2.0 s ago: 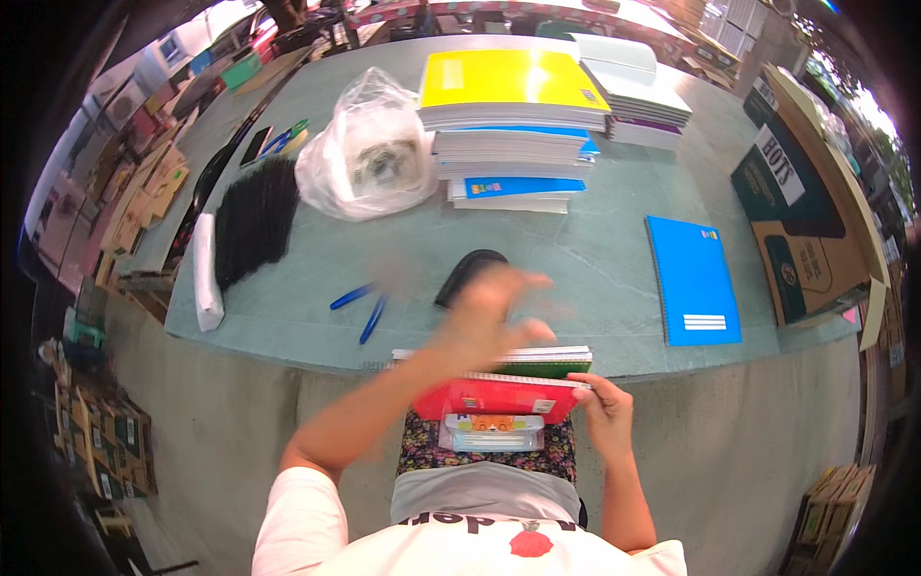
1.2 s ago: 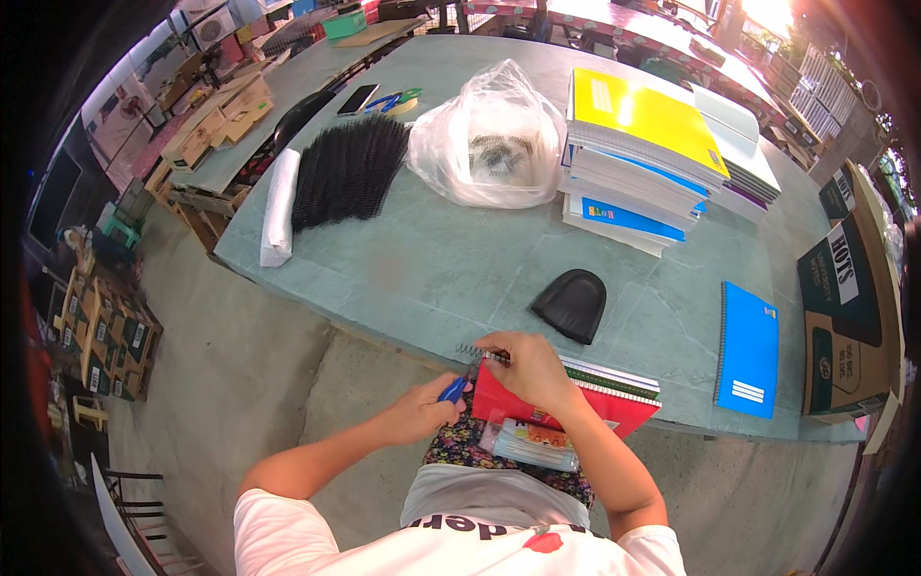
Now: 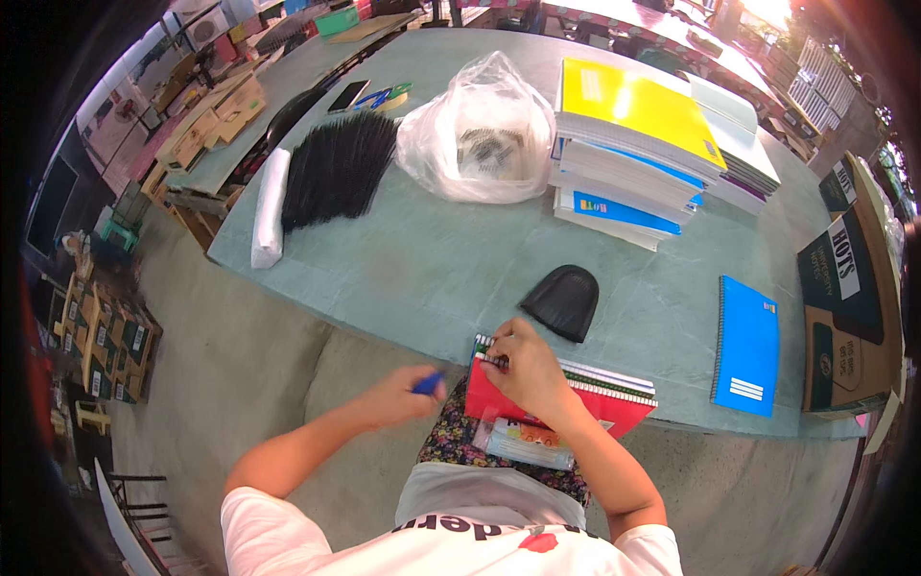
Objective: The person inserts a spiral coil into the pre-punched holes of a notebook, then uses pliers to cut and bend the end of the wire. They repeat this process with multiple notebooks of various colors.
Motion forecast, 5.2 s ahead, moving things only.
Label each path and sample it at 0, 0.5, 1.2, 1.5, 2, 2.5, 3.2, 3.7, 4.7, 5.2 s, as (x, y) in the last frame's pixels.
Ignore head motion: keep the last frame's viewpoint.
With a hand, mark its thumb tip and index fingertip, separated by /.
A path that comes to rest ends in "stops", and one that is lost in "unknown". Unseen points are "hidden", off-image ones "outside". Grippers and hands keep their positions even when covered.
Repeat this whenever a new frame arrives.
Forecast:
red notebook: (564, 400) (571, 435) (743, 357) stops
green notebook: (604, 387) (604, 387) (604, 387) (604, 387) (604, 387) (604, 387) (506, 415) (541, 424) (557, 411) (562, 411)
blue-handled pliers: (429, 383) (441, 130) (439, 268) (439, 272) stops
black spiral coil: hidden hidden hidden hidden hidden hidden hidden (277, 219) (413, 167) (451, 114)
left hand: (441, 406)/(437, 400) (458, 146)/(455, 148) (437, 280)/(425, 255) (434, 283)/(419, 256) (428, 241)/(420, 239) (395, 196)/(396, 198) (354, 216)/(353, 225) (269, 236)/(274, 228) (429, 177)/(434, 166) (442, 129)/(445, 108)
right hand: (485, 369)/(491, 360) (504, 423)/(505, 404) (765, 393)/(768, 387) (764, 384)/(770, 374) (774, 381)/(779, 370) (676, 350)/(678, 334) (525, 372)/(513, 358) (505, 406)/(490, 391) (493, 388)/(486, 374) (488, 390)/(486, 369)

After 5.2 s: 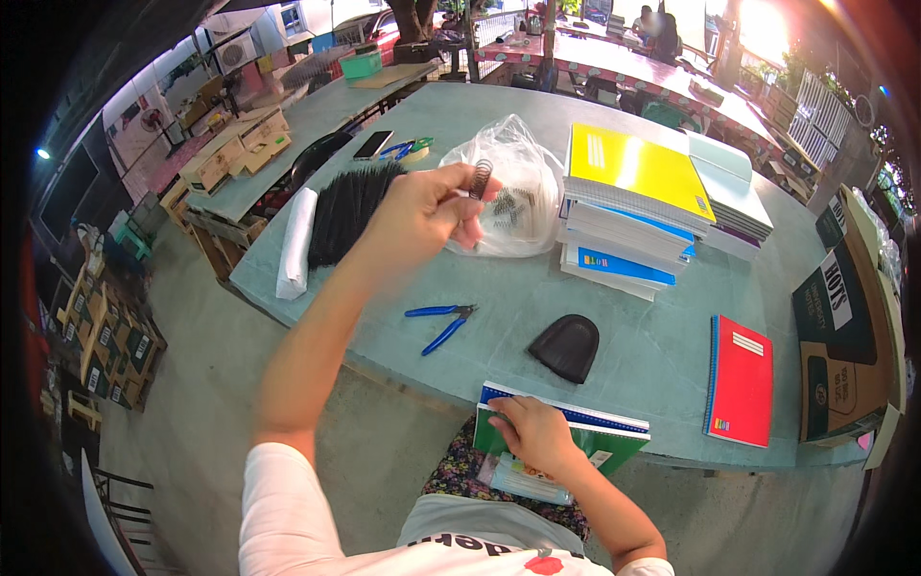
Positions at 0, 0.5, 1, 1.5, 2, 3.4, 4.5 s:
green notebook: (564, 442) (535, 430) (535, 430) (554, 430) (555, 445) (551, 436) (561, 435)
black spiral coil: (479, 180) (354, 198) (341, 281) (452, 401) (444, 406) (422, 405) (447, 405)
black spiral coil: hidden (421, 237) (450, 267) (470, 263) stops
left hand: (472, 192)/(474, 174) (311, 171)/(331, 158) (291, 233)/(305, 239) (457, 412)/(460, 390) (449, 411)/(458, 400) (463, 412)/(459, 400) (544, 337)/(537, 310)
right hand: (496, 424)/(495, 405) (420, 277)/(421, 239) (461, 281)/(469, 263) (505, 413)/(511, 391) (512, 445)/(498, 421) (481, 415)/(489, 402) (485, 412)/(489, 401)

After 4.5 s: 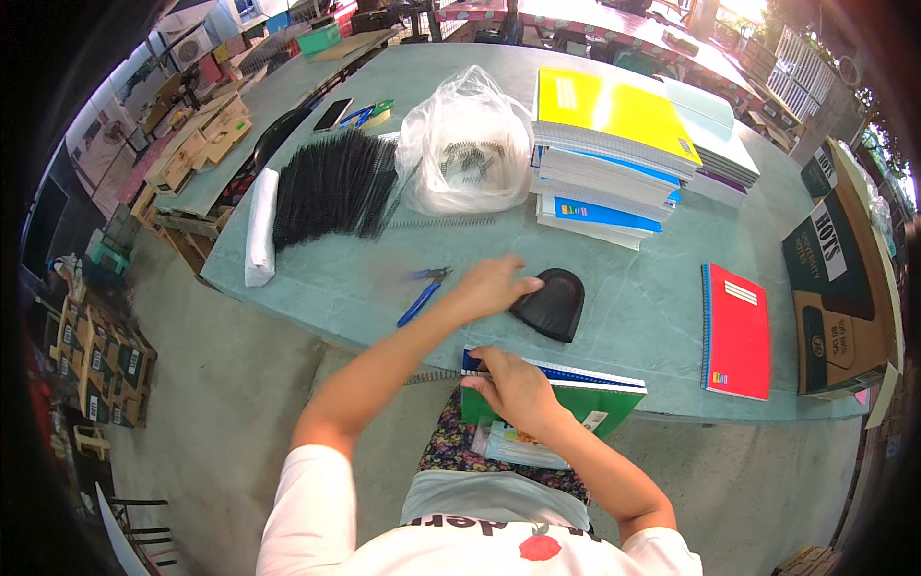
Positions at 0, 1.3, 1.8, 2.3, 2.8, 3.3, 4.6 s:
black rubber pad: (550, 304) (502, 404) (527, 402) (556, 405) (576, 406) (596, 412) (527, 299)
black spiral coil: (432, 377) (438, 361) (452, 351) (469, 361) (486, 361) (506, 368) (524, 383)
left hand: (529, 296)/(520, 268) (472, 384)/(488, 369) (496, 387)/(511, 371) (520, 381)/(538, 364) (548, 385)/(563, 364) (576, 392)/(595, 378) (603, 428)/(615, 416)
right hand: (472, 381)/(475, 368) (526, 391)/(526, 383) (595, 418)/(592, 399) (589, 416)/(586, 401) (587, 412)/(584, 400) (627, 393)/(585, 397) (587, 424)/(580, 419)

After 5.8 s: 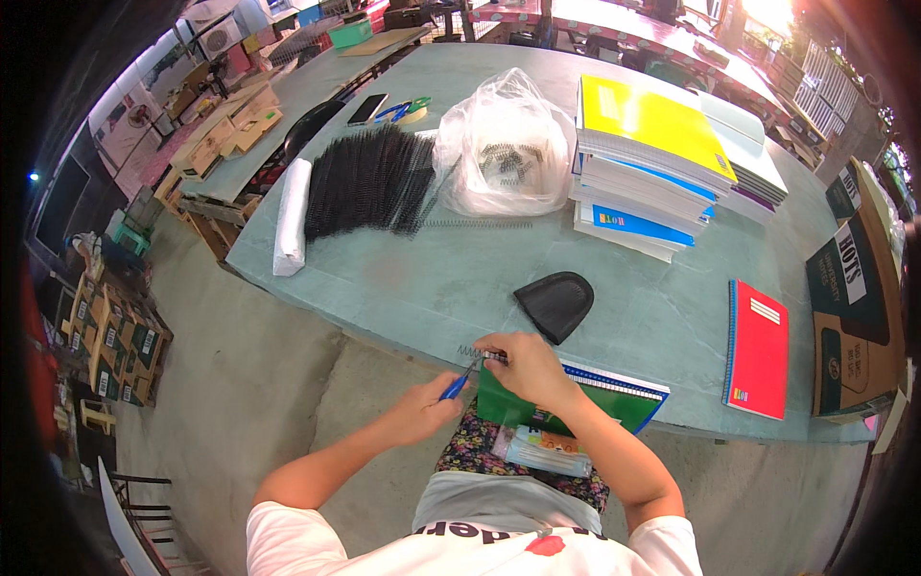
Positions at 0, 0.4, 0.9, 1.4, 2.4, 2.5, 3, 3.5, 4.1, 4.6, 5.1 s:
green notebook: (567, 405) (568, 404) (569, 404) (581, 428) (769, 369) stops
dark blue notebook: (612, 386) (612, 386) (612, 386) (612, 386) (612, 386) (612, 386) (572, 413) stops
blue-handled pliers: (459, 382) (460, 378) (463, 392) (483, 174) (475, 290) stops
black spiral coil: hidden hidden hidden hidden hidden hidden hidden (393, 205) (374, 407) (446, 382) (445, 400)
left hand: (453, 407)/(460, 389) (453, 396)/(455, 380) (466, 412)/(467, 408) (488, 210)/(485, 203) (428, 224)/(428, 217) (430, 219)/(431, 209) (412, 205)/(398, 202) (383, 208)/(385, 193) (415, 372)/(406, 320) (464, 376)/(472, 365) (483, 382)/(482, 379)
right hand: (490, 363)/(478, 347) (488, 370)/(479, 356) (493, 369)/(500, 359) (509, 424)/(509, 406) (736, 333)/(744, 322) (718, 329)/(725, 315) (522, 375)/(530, 357) (528, 376)/(530, 364) (516, 380)/(530, 368) (499, 386)/(513, 377) (506, 383)/(503, 370)

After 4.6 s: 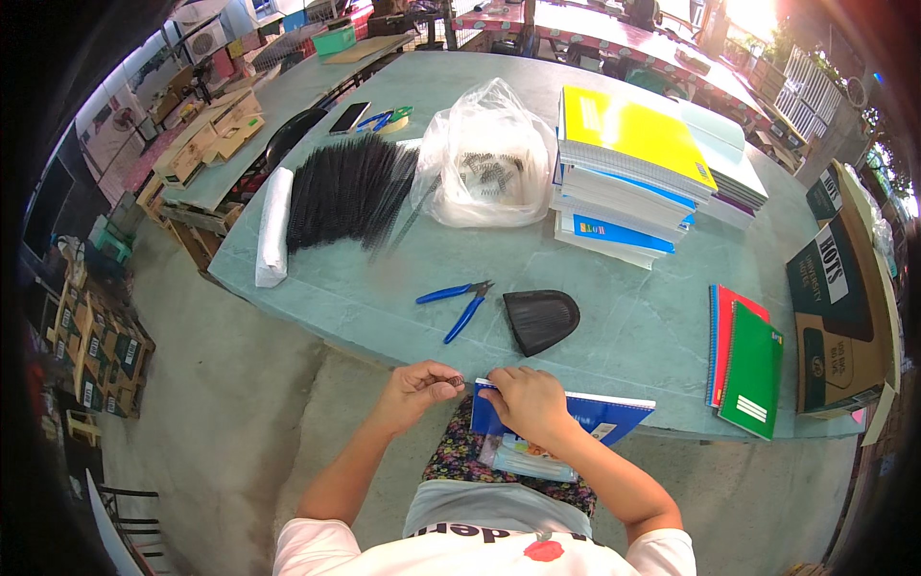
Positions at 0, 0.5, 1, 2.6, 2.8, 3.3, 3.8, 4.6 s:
dark blue notebook: (561, 416) (563, 413) (552, 416) (576, 412) (583, 408) (565, 406) (560, 404) (571, 403)
black rubber pad: (541, 320) (541, 320) (541, 320) (539, 323) (553, 311) (481, 405) (484, 421) (488, 411)
black spiral coil: (432, 392) (432, 410) (409, 442) (439, 385) (449, 381) (418, 382) (429, 365) (451, 369)
left hand: (450, 386)/(457, 375) (469, 392)/(468, 388) (474, 395)/(471, 394) (534, 311)/(537, 282) (540, 302)/(544, 259) (461, 395)/(475, 369) (465, 411)/(481, 392) (470, 398)/(482, 376)
right hand: (485, 395)/(498, 385) (492, 392)/(489, 379) (492, 393)/(485, 378) (482, 386)/(490, 377) (488, 386)/(490, 368) (539, 400)/(544, 390) stops

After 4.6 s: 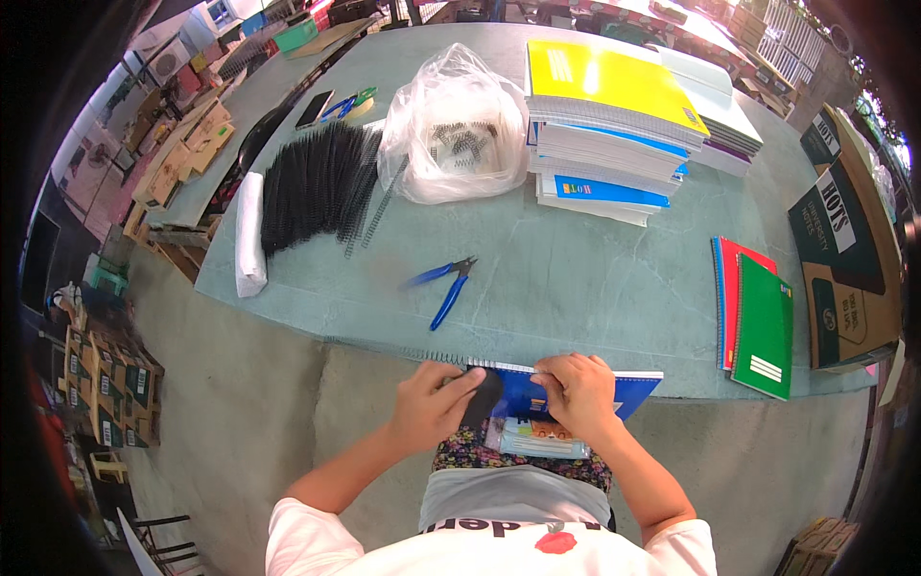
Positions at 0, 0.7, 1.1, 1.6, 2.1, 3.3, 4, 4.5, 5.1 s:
black rubber pad: (482, 399) (500, 393) (485, 357) (508, 357) (534, 364) (505, 289) (533, 365) (552, 363) (583, 409)
black spiral coil: (439, 357) (452, 353) (406, 330) (403, 346) (430, 329) (449, 358) (432, 335) (447, 342) (526, 359)
left hand: (463, 385)/(471, 362) (475, 383)/(490, 364) (476, 363)/(482, 341) (498, 366)/(509, 341) (513, 360)/(524, 332) (526, 392)/(527, 372) (519, 350)/(526, 331) (544, 368)/(551, 353) (573, 382)/(582, 367)
right hand: (537, 378)/(540, 373) (535, 373)/(539, 369) (577, 384)/(582, 373) (573, 385)/(577, 380) (585, 389)/(591, 382) (589, 403)/(590, 385) (593, 384)/(592, 376) (592, 387)/(592, 378) (619, 372)/(598, 367)

